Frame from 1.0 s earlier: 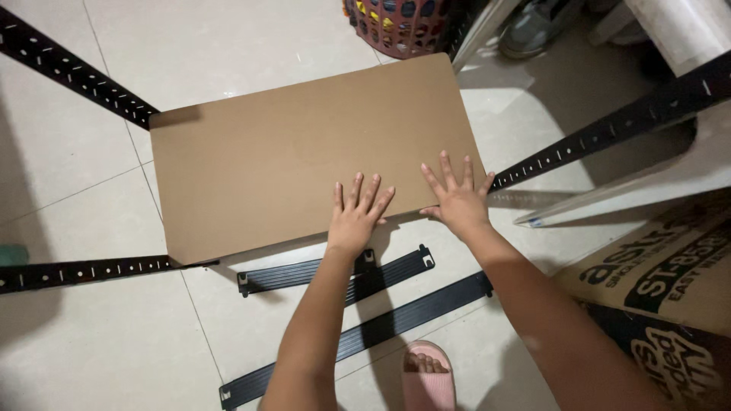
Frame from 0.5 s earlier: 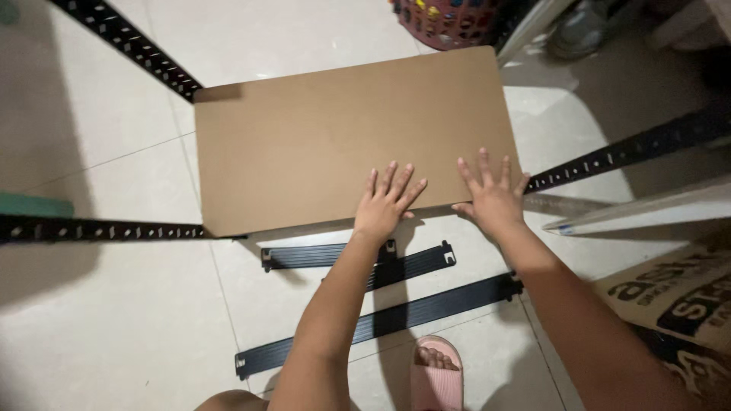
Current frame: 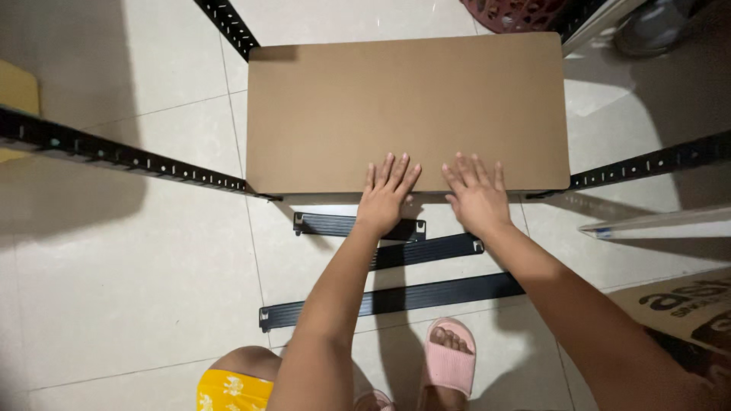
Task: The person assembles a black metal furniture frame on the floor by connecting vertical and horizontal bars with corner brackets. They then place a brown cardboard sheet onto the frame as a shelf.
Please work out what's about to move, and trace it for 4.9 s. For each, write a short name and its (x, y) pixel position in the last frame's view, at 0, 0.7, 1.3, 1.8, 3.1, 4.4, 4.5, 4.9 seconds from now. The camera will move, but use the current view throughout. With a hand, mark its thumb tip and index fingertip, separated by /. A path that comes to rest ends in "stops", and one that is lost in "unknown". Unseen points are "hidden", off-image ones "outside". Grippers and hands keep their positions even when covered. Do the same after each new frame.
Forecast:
short black metal bar: (417, 252) (417, 244) (467, 157) outside (645, 62) (414, 160) (414, 159) (412, 167)
left hand: (404, 199)/(416, 169) (425, 255)/(415, 227) (484, 133)/(479, 140) outside outside (434, 134)/(441, 127) (433, 136)/(439, 129) (443, 148)/(441, 130)
right hand: (448, 197)/(445, 168) (439, 240)/(424, 224) (586, 120)/(634, 86) outside outside (487, 145)/(509, 132) (486, 146)/(508, 133) (477, 148)/(502, 123)

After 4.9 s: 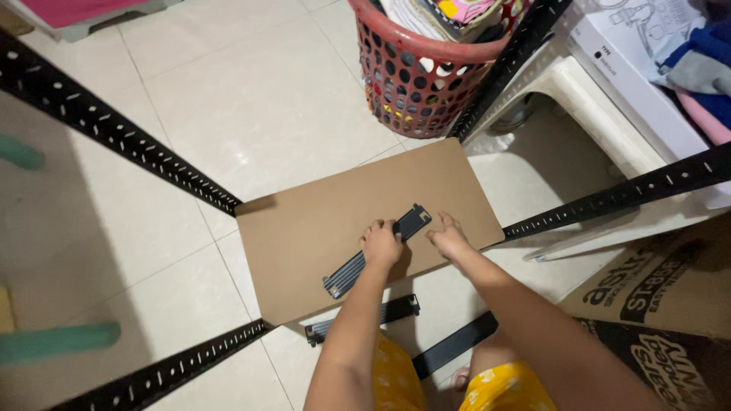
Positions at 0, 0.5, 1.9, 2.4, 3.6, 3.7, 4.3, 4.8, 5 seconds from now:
short black metal bar: (377, 251) (376, 243) (322, 253) stops
left hand: (399, 236)/(393, 220) (400, 242)/(397, 229) (312, 371)/(270, 340) unknown
right hand: (427, 228)/(440, 203) (426, 235)/(436, 216) (313, 370)/(300, 299) unknown

